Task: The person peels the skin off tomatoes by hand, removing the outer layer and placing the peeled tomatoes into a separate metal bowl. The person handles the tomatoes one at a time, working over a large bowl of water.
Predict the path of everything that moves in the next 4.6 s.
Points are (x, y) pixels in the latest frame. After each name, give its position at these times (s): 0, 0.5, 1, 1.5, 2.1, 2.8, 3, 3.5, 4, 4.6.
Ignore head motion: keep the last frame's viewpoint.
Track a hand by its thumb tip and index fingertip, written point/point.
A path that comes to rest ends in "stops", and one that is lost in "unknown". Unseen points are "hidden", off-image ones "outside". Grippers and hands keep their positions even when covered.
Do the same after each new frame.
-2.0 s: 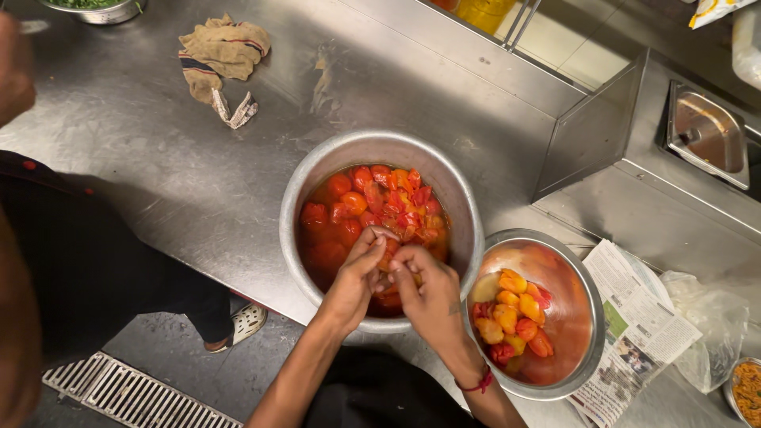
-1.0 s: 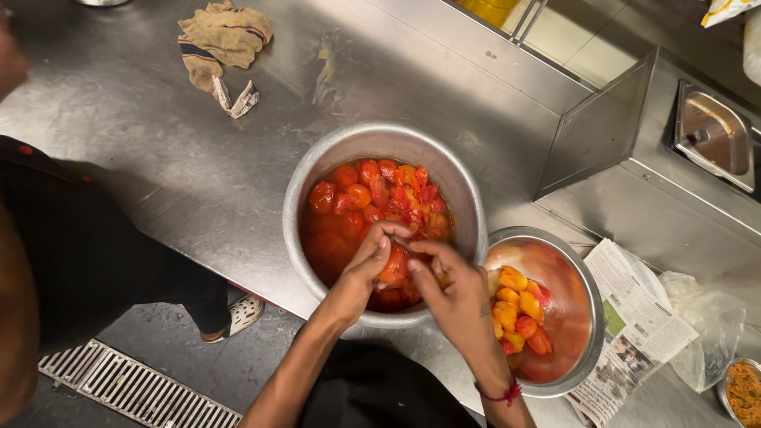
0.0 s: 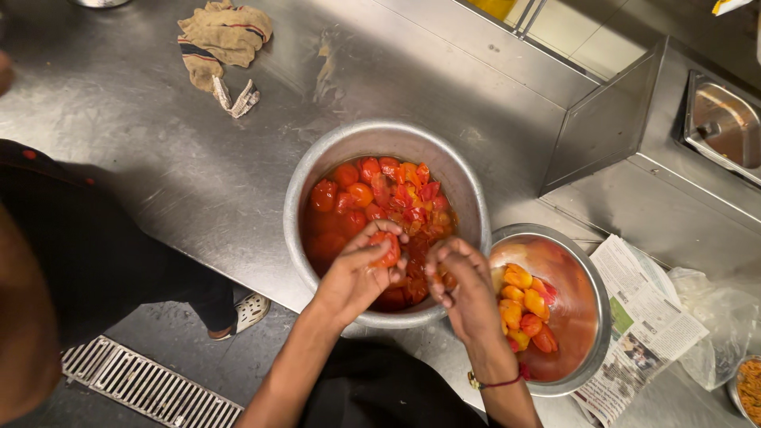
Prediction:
left hand: (387, 245)/(395, 233) (372, 225)/(391, 223) (376, 229)/(403, 224) (375, 227)/(389, 222) (380, 231)/(397, 228) (379, 226)/(393, 225) (386, 230)/(397, 225) (380, 228)/(398, 231) (385, 238)/(393, 225) (380, 228)/(398, 223)
right hand: (443, 254)/(444, 263) (396, 255)/(401, 247) (445, 238)/(441, 237) (401, 248)/(404, 236) (410, 241)/(405, 238) (399, 252)/(402, 237) (403, 250)/(405, 239) (427, 247)/(417, 244) (437, 248)/(432, 243) (401, 252)/(406, 245)

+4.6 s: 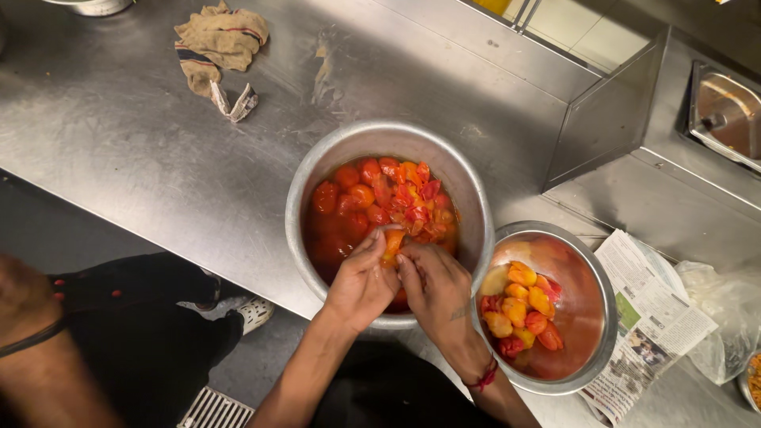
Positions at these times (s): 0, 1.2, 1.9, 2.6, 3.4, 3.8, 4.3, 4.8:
orange-red tomato: (391, 246) (365, 241) (424, 267) (458, 275) (493, 283) stops
red tomato with orange flesh: (325, 197) (325, 197) (325, 197) hidden hidden hidden hidden (392, 249)
left hand: (378, 234)/(397, 228) (365, 229)/(370, 213) (418, 247)/(419, 261) (345, 189)/(344, 175) (337, 198)/(337, 198) (336, 206)/(342, 201) (391, 219)/(388, 208) (401, 222)/(396, 219)
right hand: (401, 259)/(405, 252) (454, 248)/(454, 234) (412, 285)/(419, 246) (559, 309)/(556, 300) (392, 267)/(399, 223) (382, 257)/(391, 208) (401, 241)/(411, 215) (420, 261)/(423, 232)

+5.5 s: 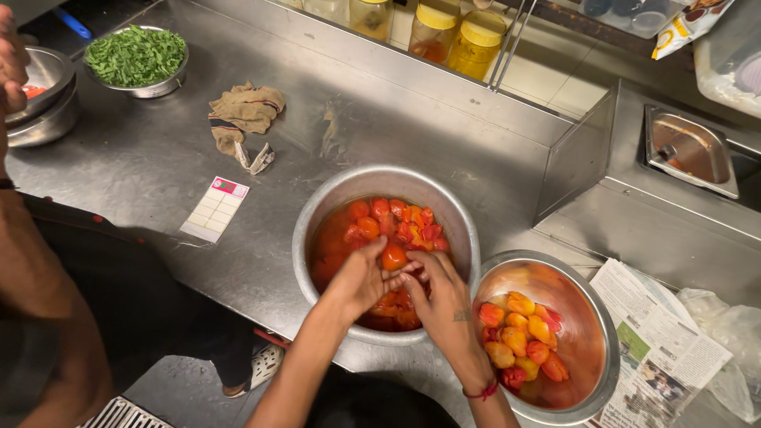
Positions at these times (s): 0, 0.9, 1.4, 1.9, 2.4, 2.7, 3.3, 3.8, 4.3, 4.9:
red tomato with orange flesh: (394, 258) (389, 269) (391, 260) (396, 263) (392, 266) (379, 265) (376, 261) (384, 264) (373, 261) (381, 261)
left hand: (383, 237)/(404, 243) (380, 255)/(403, 255) (391, 267)/(403, 247) (391, 266)/(389, 240) (381, 264)/(395, 247) (365, 251)/(390, 247) (375, 261)/(385, 244) (384, 267)/(392, 241) (373, 265)/(381, 247) (383, 267)/(385, 238)
right hand: (406, 276)/(408, 252) (409, 265)/(408, 261) (404, 272)/(407, 265) (418, 265)/(418, 262) (436, 257)/(432, 254) (458, 265)/(463, 261) (389, 275)/(394, 276) (441, 262)/(442, 263) (387, 277)/(395, 268) (457, 261)/(446, 267)

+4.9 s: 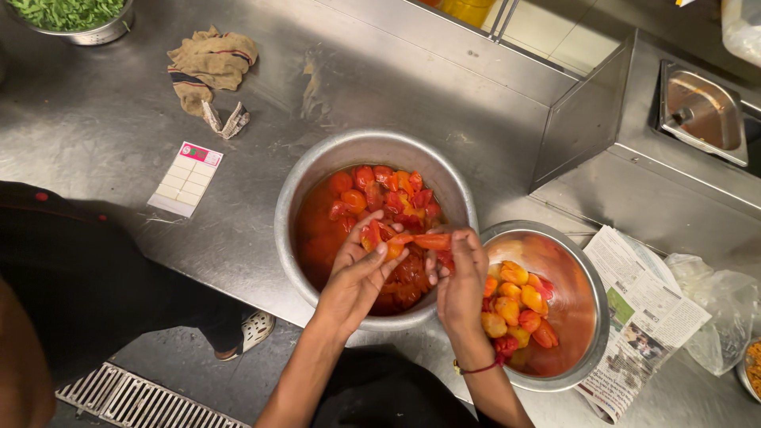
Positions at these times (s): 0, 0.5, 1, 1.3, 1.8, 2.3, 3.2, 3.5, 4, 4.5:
red tomato with orange flesh: (380, 240) (375, 240) (372, 243) (373, 245) (376, 244) (383, 248) (372, 252) (379, 259) (391, 253) (378, 252)
left hand: (382, 245)/(382, 212) (375, 241)/(379, 215) (365, 236)/(379, 216) (362, 233)/(374, 214) (377, 244)/(382, 220) (386, 246)/(393, 223) (370, 258)/(384, 221) (380, 269)/(396, 226) (398, 264)/(399, 227) (373, 250)/(381, 223)
right hand: (460, 235)/(449, 241) (391, 259)/(398, 243) (426, 240)/(418, 241) (417, 253)/(422, 250) (393, 255)/(398, 248) (427, 242)/(416, 238) (400, 260)/(394, 251) (399, 258)/(399, 263) (421, 256)/(414, 258) (429, 257)/(417, 267)

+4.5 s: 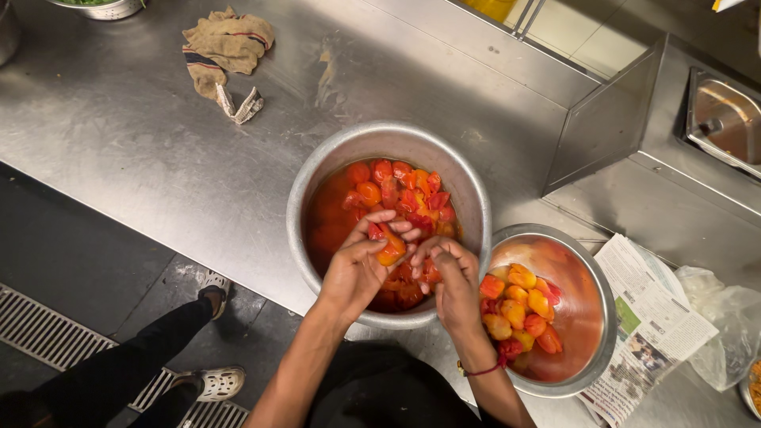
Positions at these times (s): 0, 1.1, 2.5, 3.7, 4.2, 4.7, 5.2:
red tomato with orange flesh: (386, 245) (380, 245) (365, 230) (456, 269) (524, 305) stops
yellow-orange tomato: (367, 194) (367, 194) (367, 194) hidden hidden (420, 214) (390, 234)
left hand: (381, 242)/(391, 215) (373, 226)/(384, 212) (349, 218)/(359, 209) (366, 188)/(386, 173) (365, 189)/(372, 179) (415, 232)/(418, 198) (393, 234)/(397, 227)
right hand: (437, 253)/(425, 262) (433, 246)/(412, 262) (402, 262)/(415, 233) (453, 268)/(465, 246) (598, 330)/(611, 323) (463, 272)/(472, 239) (409, 240)/(408, 232)

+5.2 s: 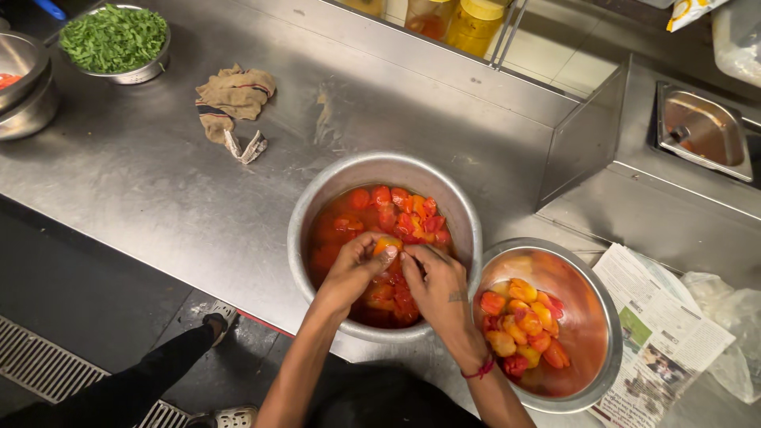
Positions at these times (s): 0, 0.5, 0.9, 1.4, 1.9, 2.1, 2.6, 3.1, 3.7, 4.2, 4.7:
yellow-orange tomato: (386, 248) (379, 248) (387, 256) (368, 242) (388, 248) (388, 253) (386, 256) (384, 247) (383, 252) (378, 253) (372, 257)
left hand: (393, 252)/(397, 246) (385, 244)/(386, 250) (401, 260)/(404, 255) (372, 245)/(375, 216) (393, 257)/(390, 221) (394, 267)/(392, 233) (383, 263)/(395, 236) (386, 256)/(387, 231) (377, 256)/(386, 231) (375, 252)/(387, 234) (368, 244)/(383, 232)
right hand: (406, 255)/(405, 248) (393, 264)/(402, 253) (412, 257)/(406, 259) (437, 258)/(431, 253) (398, 257)/(405, 250) (401, 254)/(403, 258) (444, 247)/(434, 246) (394, 260)/(400, 257) (418, 253)/(413, 256) (391, 260)/(395, 256) (423, 255)/(410, 261)

